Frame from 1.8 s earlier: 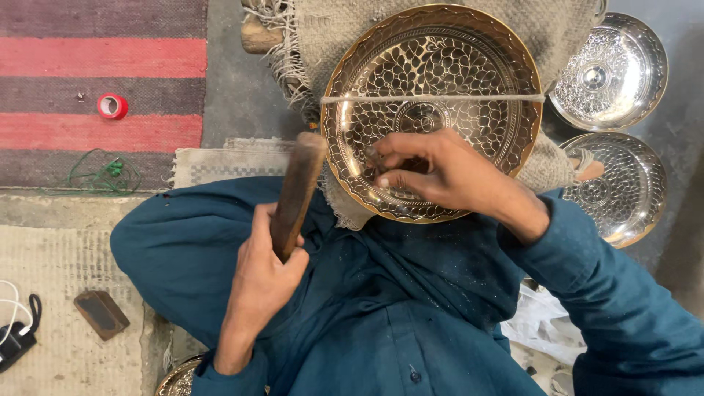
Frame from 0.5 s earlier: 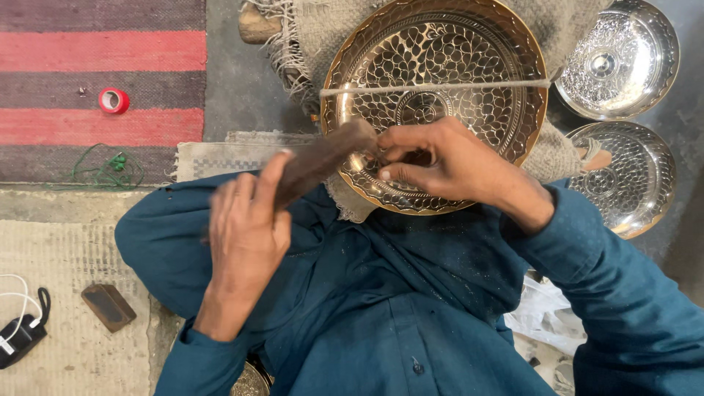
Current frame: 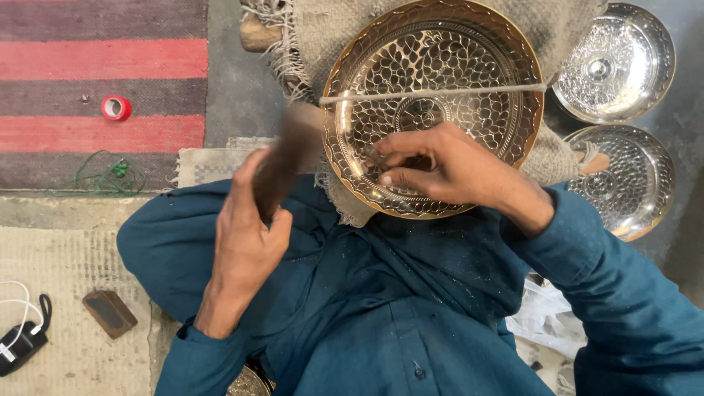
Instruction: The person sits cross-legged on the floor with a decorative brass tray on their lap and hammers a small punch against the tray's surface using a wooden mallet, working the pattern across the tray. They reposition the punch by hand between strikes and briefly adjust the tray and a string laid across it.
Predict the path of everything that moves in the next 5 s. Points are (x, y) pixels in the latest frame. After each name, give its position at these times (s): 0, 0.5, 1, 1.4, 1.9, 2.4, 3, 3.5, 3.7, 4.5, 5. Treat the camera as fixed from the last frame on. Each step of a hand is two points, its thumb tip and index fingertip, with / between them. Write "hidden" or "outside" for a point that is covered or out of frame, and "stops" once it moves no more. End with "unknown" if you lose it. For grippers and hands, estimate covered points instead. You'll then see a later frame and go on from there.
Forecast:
wooden mallet stick: (282, 167) (300, 176) (299, 177) (293, 166) (265, 171) (298, 195) (285, 172) (298, 180) (297, 178) (292, 177) (305, 178)
left hand: (280, 207)/(263, 145) (271, 205)/(277, 147) (278, 209)/(283, 151) (288, 209)/(276, 146) (275, 207)/(259, 151) (299, 236)/(284, 184) (298, 221)/(269, 162) (279, 214)/(273, 160) (282, 213)/(277, 157) (282, 205)/(275, 150) (282, 209)/(289, 153)

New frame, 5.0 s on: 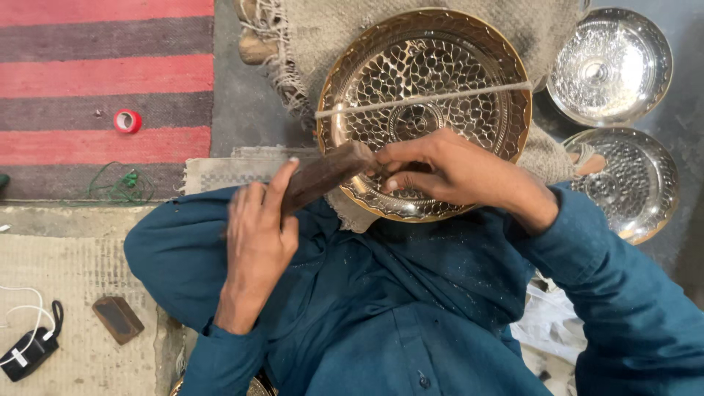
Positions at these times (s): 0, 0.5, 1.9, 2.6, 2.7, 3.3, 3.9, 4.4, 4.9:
wooden mallet stick: (306, 185) (300, 184) (283, 208) (310, 203) (293, 207) (284, 209) (276, 201) (314, 200) (309, 211)
left hand: (284, 216)/(289, 161) (293, 224)/(280, 169) (314, 246)/(273, 204) (297, 236)/(282, 187) (300, 234)/(275, 193) (299, 226)/(273, 184) (303, 225)/(267, 183) (301, 227)/(291, 176) (333, 246)/(300, 201)

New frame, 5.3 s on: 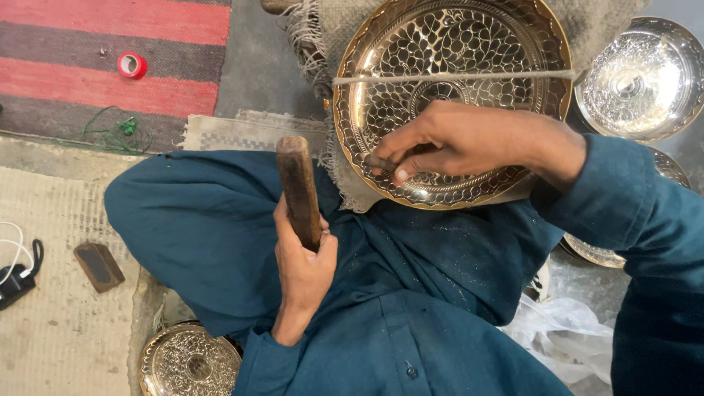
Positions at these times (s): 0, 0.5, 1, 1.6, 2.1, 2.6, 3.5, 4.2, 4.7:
wooden mallet stick: (300, 198) (328, 199) (268, 192) (308, 289) (314, 285) (314, 285) (327, 256) (277, 194) (304, 160)
small metal punch: (383, 164) (382, 171) (426, 114) (442, 200) (569, 168) (584, 103) (431, 126) (391, 142) (385, 144)
left hand: (327, 234)/(291, 190) (313, 233)/(302, 183) (293, 233)/(264, 188) (289, 319)/(292, 281) (367, 196)/(352, 197) (335, 113)/(333, 102) (329, 280)/(316, 262) (307, 246)/(297, 201) (284, 207)/(285, 149)
right hand: (398, 183)/(373, 164) (398, 186)/(369, 168) (439, 145)/(428, 129) (441, 258)/(425, 232) (570, 169)/(565, 168) (562, 117)/(563, 112) (434, 149)/(433, 138) (392, 164)/(382, 134) (392, 167)/(382, 137)

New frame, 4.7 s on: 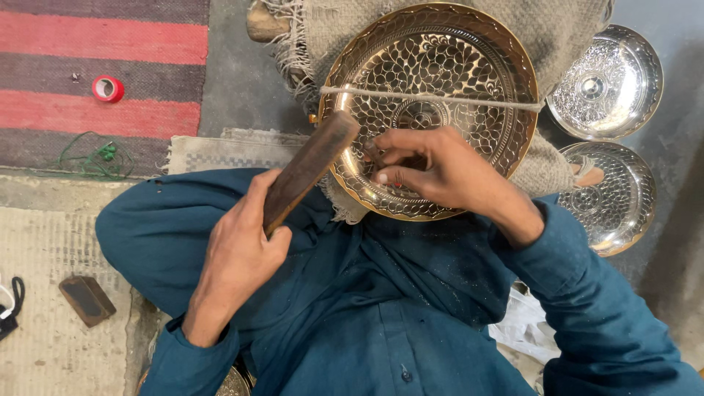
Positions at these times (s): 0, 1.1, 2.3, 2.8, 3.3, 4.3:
wooden mallet stick: (299, 181) (298, 170) (283, 151) (301, 166) (287, 166) (268, 217)
small metal punch: (374, 157) (379, 156) (375, 159) (377, 153) (370, 161) (435, 145)
left hand: (279, 225)/(277, 168) (272, 204)/(274, 143) (274, 197)/(275, 136) (277, 203)/(278, 139) (277, 210)/(261, 148) (290, 249)/(269, 217)
right hand: (382, 179)/(371, 151) (381, 180)/(370, 152) (382, 181)/(369, 158) (386, 175)/(369, 148) (376, 183)/(362, 163) (446, 162)/(440, 147)

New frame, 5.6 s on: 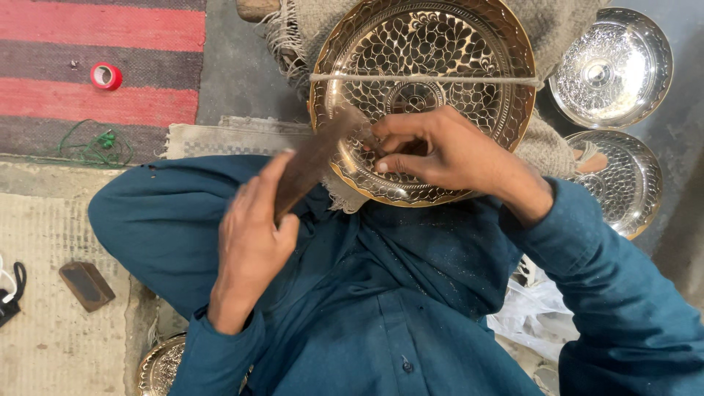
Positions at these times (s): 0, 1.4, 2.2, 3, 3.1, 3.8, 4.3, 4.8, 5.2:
wooden mallet stick: (305, 171) (292, 158) (273, 147) (266, 164) (300, 169) (270, 168) (306, 174) (286, 164) (280, 160)
left hand: (288, 209)/(272, 147) (275, 192)/(271, 135) (280, 189)/(277, 131) (282, 200)/(260, 147) (273, 208)/(272, 151) (294, 214)/(268, 163) (290, 206)/(272, 147) (280, 198)/(273, 141) (286, 193)/(281, 138)

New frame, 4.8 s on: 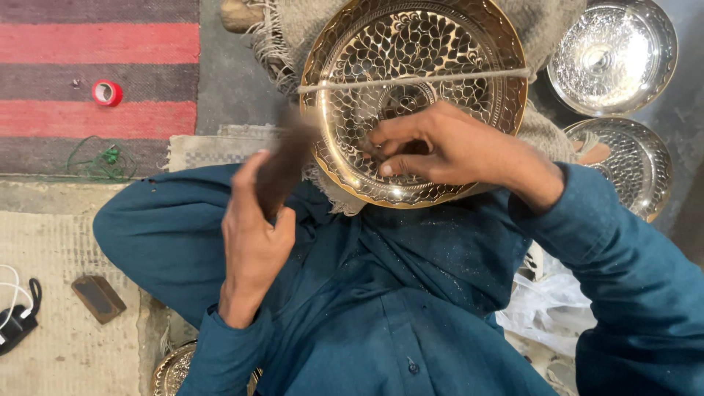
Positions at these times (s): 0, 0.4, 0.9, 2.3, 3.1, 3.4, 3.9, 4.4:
wooden mallet stick: (284, 171) (277, 167) (306, 168) (300, 189) (254, 219) (247, 222) (265, 219) (291, 243)
small metal punch: (373, 150) (371, 151) (380, 151) (363, 164) (485, 162) (378, 242) (416, 258) (552, 185)
left hand: (280, 204)/(269, 148) (285, 199)/(276, 145) (284, 195)/(282, 144) (295, 226)/(270, 178) (277, 247)/(254, 212) (271, 246)/(249, 210) (287, 243)/(269, 206) (303, 253)/(290, 212)
right hand: (386, 173)/(369, 143) (386, 175)/(368, 146) (385, 175)/(373, 156) (378, 184)/(356, 165) (483, 154)/(467, 147) (413, 298)/(388, 283) (414, 255)/(405, 240) (537, 198)/(559, 172)

